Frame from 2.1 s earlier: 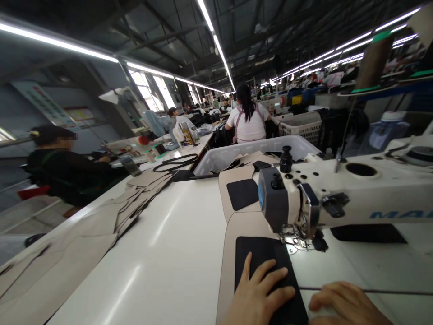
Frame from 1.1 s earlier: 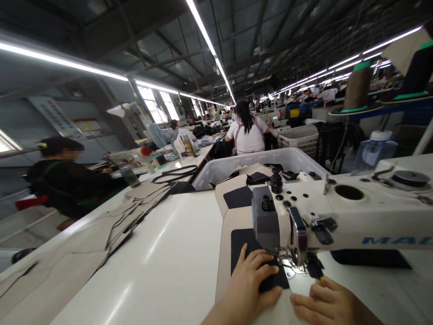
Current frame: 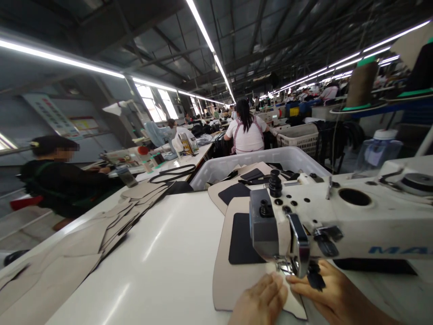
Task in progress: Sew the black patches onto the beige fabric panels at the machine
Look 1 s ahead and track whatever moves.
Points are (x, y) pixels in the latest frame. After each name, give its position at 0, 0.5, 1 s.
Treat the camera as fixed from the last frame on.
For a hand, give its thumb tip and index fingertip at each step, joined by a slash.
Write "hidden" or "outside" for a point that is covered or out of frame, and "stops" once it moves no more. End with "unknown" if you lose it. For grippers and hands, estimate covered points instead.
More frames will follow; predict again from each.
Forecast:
beige fabric panel with black patch: (248, 253) (247, 244) (241, 246)
left hand: (283, 305)/(290, 289) (272, 282)/(282, 278) (275, 285)/(277, 265)
right hand: (304, 294)/(288, 283) (311, 297)/(288, 287) (313, 297)/(287, 288)

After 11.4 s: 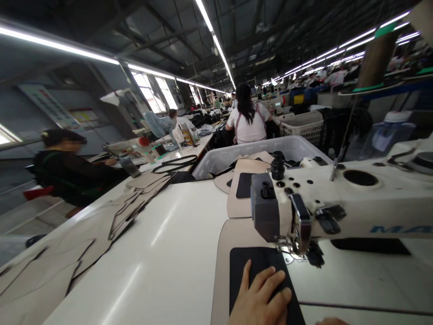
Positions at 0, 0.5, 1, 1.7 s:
beige fabric panel with black patch: (253, 282) (252, 267) (249, 256) (249, 246)
left hand: (291, 305)/(290, 293) (288, 310)/(288, 301) (270, 279)/(283, 282) (284, 285)/(288, 270)

